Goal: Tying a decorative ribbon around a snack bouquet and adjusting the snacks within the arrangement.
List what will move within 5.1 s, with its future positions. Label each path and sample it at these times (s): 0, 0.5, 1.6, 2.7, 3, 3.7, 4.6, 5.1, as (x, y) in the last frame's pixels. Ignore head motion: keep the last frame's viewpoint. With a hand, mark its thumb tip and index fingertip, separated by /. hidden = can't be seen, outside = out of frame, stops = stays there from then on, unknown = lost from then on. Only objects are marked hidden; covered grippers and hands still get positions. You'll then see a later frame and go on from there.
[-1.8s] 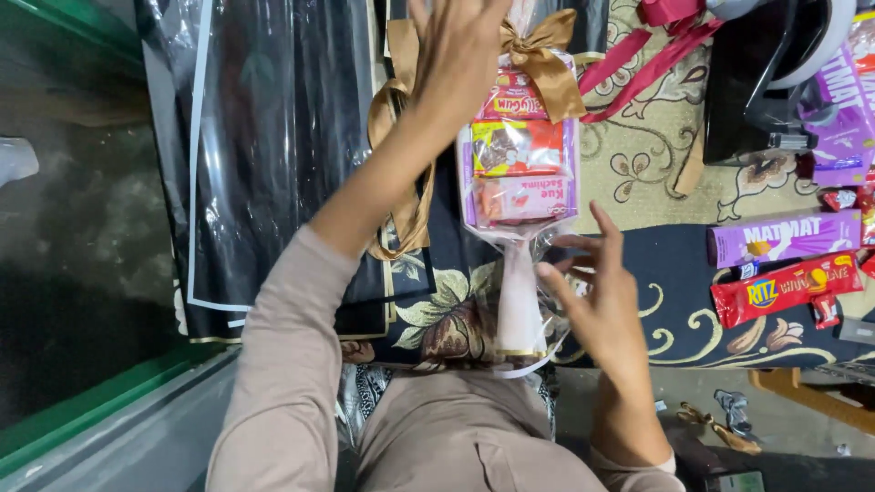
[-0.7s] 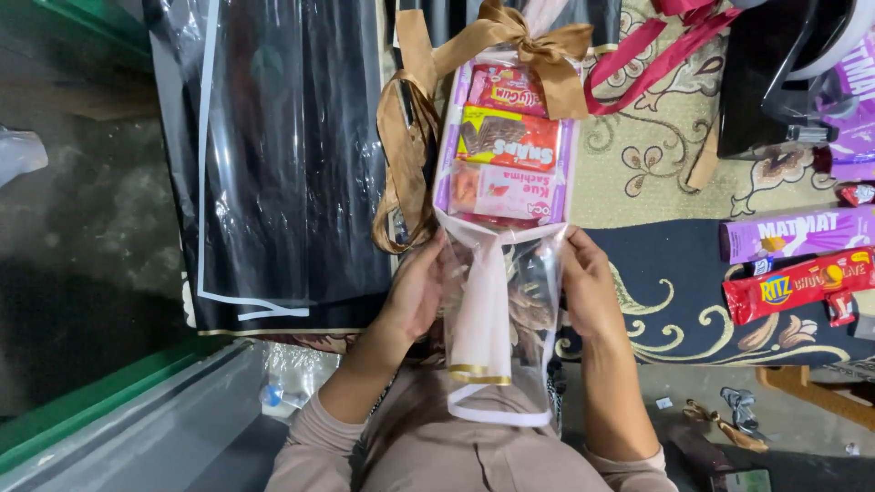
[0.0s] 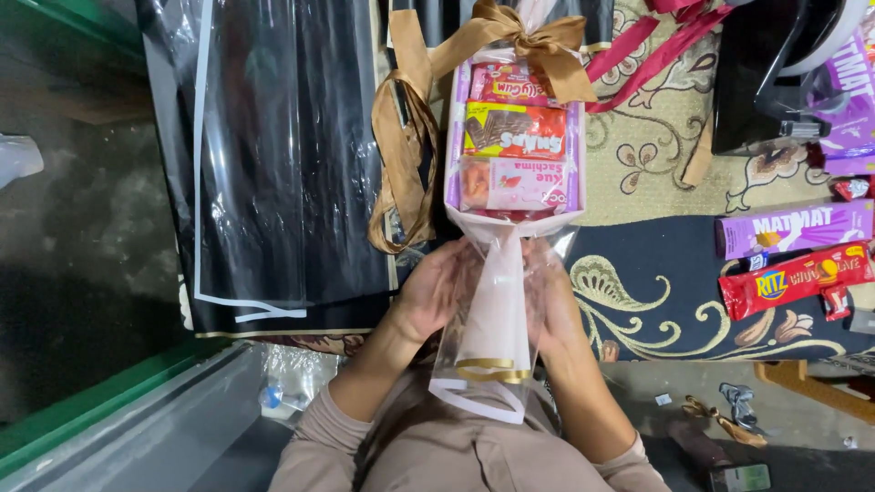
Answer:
cellophane-wrapped snack bouquet: (515, 133) (515, 132) (529, 105) (530, 134) (525, 123) (514, 123) stops
left hand: (471, 235)/(480, 245) (491, 238)/(506, 241) (506, 220)/(519, 230) (506, 227)/(514, 232) (515, 243)/(510, 227) (493, 239)/(475, 232) (486, 246)/(485, 215) (478, 246)/(497, 228)
right hand: (531, 238)/(514, 246) (531, 227)/(508, 235) (522, 287)/(498, 258) (520, 229)/(546, 237) (528, 239)/(536, 211) (520, 234)/(522, 214) (506, 252)/(507, 224) (518, 262)/(526, 231)

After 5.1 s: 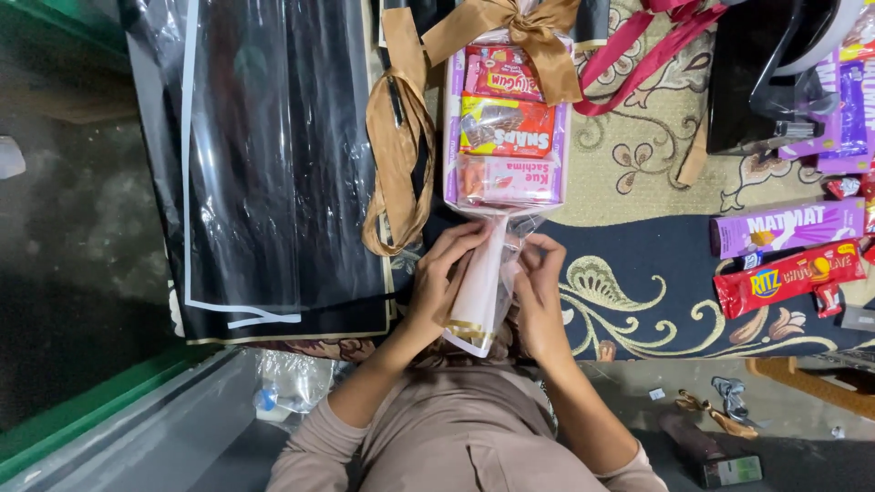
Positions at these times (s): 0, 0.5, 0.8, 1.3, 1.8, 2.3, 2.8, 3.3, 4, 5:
cellophane-wrapped snack bouquet: (506, 128) (509, 127) (510, 127) (511, 126) (509, 129) (509, 129) (509, 127) (510, 127) (506, 130) (508, 157)
left hand: (473, 251)/(492, 233) (477, 223)/(491, 226) (529, 219)/(530, 195) (531, 196)/(527, 198) (460, 232)/(448, 221) (479, 237)/(483, 220) (496, 231)/(486, 212) (482, 229)/(489, 221) (472, 229)/(485, 229) (493, 247)/(481, 249)
right hand: (513, 267)/(521, 235) (492, 302)/(525, 263) (491, 321)/(543, 280) (499, 343)/(502, 315) (560, 245)/(547, 239) (536, 241)/(514, 236) (528, 231)/(517, 240) (532, 232)/(517, 238) (519, 231)/(507, 244) (498, 250)/(489, 258)

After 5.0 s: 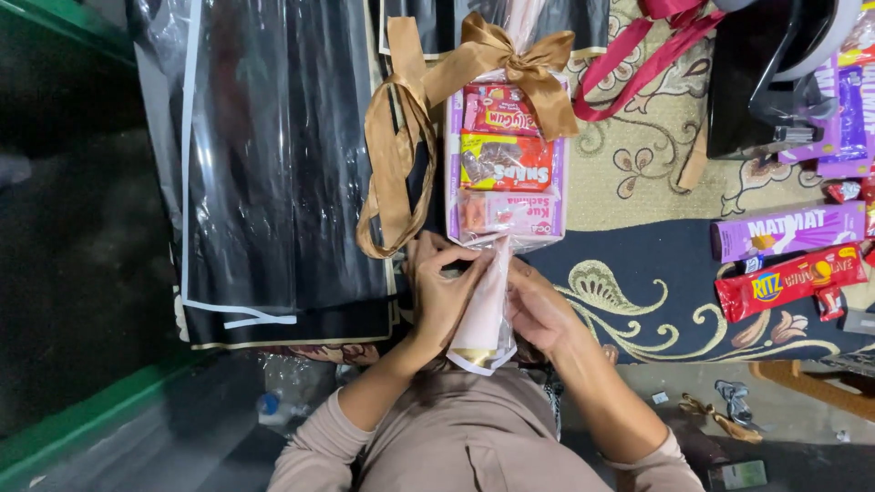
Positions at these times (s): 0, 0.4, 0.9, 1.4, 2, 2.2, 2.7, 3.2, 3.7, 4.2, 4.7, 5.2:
cellophane-wrapped snack bouquet: (506, 163) (514, 137) (511, 134) (500, 148) (504, 144) (502, 144) (504, 153) stops
long gold satin ribbon: (392, 157) (390, 159) (417, 223) (428, 221) (430, 236) (427, 235) (454, 259) (458, 254) (440, 232) (549, 246) (533, 265) (542, 238)
left hand: (491, 253)/(480, 255) (449, 231)/(458, 221) (495, 254)/(495, 258) (512, 251)/(513, 254) (518, 250)/(507, 253) (494, 231)/(507, 246) (421, 250)/(408, 267) (353, 226)/(346, 227) (305, 196)/(298, 200) (297, 193)/(290, 200) (339, 210)/(325, 221) (429, 233)/(424, 234)
right hand: (498, 254)/(488, 263) (502, 249)/(500, 258) (499, 273)/(487, 267) (500, 245)/(502, 258) (525, 249)/(527, 248) (554, 253)/(558, 256) (611, 243)/(624, 227) (609, 244)/(603, 246) (631, 250)/(647, 212) (690, 262)/(732, 253) (605, 253)/(626, 228) (557, 240)/(553, 238)

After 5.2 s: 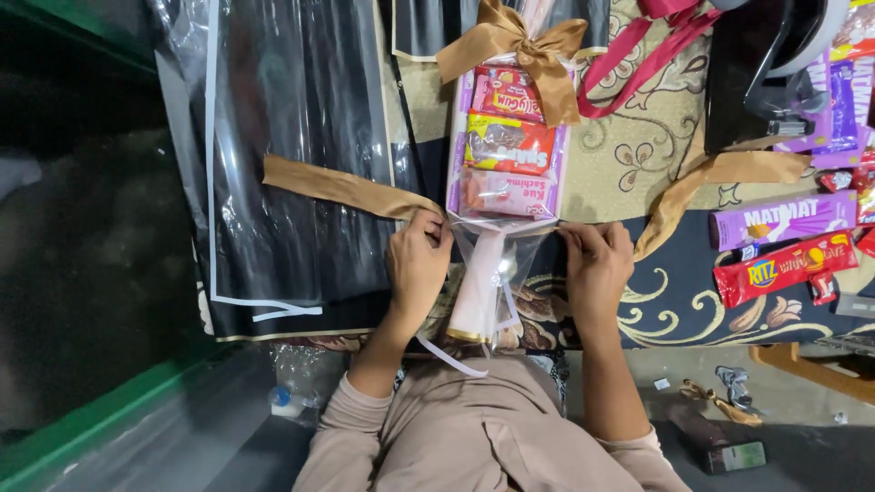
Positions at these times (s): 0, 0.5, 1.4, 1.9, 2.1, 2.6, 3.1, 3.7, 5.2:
long gold satin ribbon: (554, 228) (546, 236) (558, 241) (562, 247) (566, 247) (568, 247) (553, 142) (547, 159) (539, 175)
left hand: (446, 225)/(440, 226) (471, 246)/(465, 252) (455, 237)/(453, 240) (434, 199)/(419, 192) (451, 177)/(462, 166) (495, 182)/(501, 129) (563, 170)/(561, 186) (547, 145)/(551, 132) (530, 154)/(546, 170)
right hand: (568, 230)/(564, 229) (563, 241)/(574, 225) (585, 231)/(591, 221) (635, 209)/(623, 193) (633, 192)/(620, 168) (584, 177)/(562, 147) (573, 127)/(556, 61) (600, 225)/(569, 206) (583, 171)/(579, 184)

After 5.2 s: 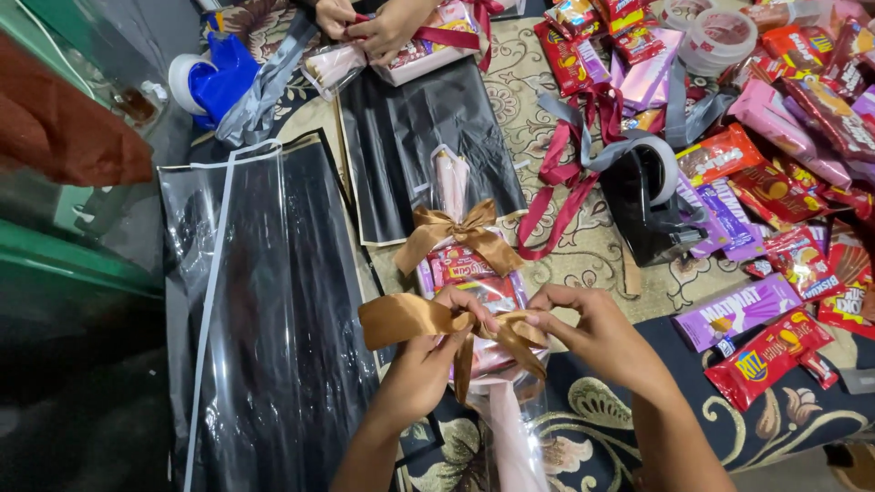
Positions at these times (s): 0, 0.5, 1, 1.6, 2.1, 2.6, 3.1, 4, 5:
long gold satin ribbon: (485, 327) (484, 343) (491, 367) (489, 376) (493, 387) (490, 394) (485, 393) (484, 386) (485, 383)
left hand: (467, 311)/(484, 321) (420, 337)/(430, 337) (392, 368)/(387, 396) (482, 418)/(494, 399) (500, 443)/(488, 407) (480, 433)/(456, 399) (423, 388)/(421, 383) (410, 388)/(409, 385) (342, 418)/(341, 421)
right hand: (522, 316)/(525, 328) (594, 301)/(598, 322) (575, 345)/(574, 340) (514, 405)/(510, 395) (521, 408)/(530, 416) (546, 399)/(546, 388) (544, 361)/(535, 343) (555, 356)/(557, 356) (613, 351)/(611, 350)

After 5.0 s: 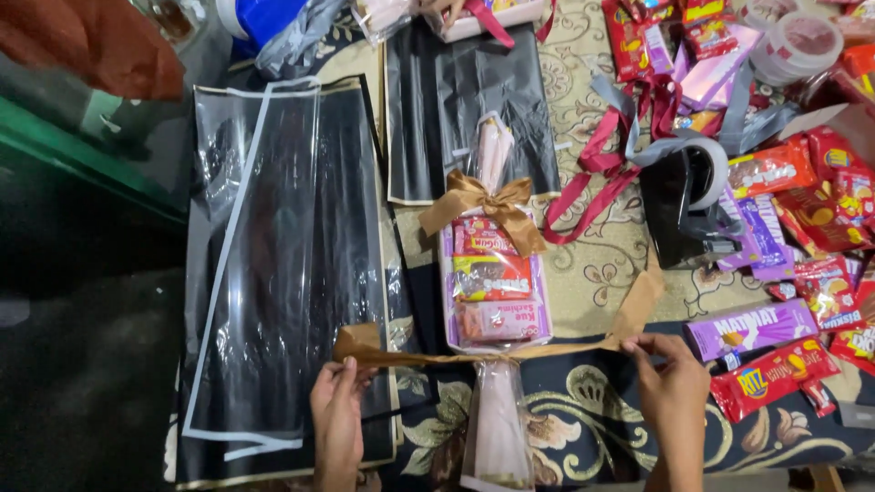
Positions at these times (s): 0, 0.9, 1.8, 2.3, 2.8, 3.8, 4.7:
long gold satin ribbon: (499, 355) (500, 366) (498, 371) (501, 374) (501, 374) (501, 374) (491, 367)
left hand: (353, 364)/(351, 367) (462, 364)/(456, 355) (408, 379)/(403, 374) (492, 475)/(485, 427) (467, 473)/(471, 454) (487, 424)/(468, 406) (479, 361)/(488, 350)
right hand: (630, 347)/(628, 346) (566, 348)/(565, 350) (609, 354)/(610, 352) (508, 460)/(518, 417) (534, 482)/(505, 454) (545, 410)/(566, 428) (494, 383)/(496, 367)

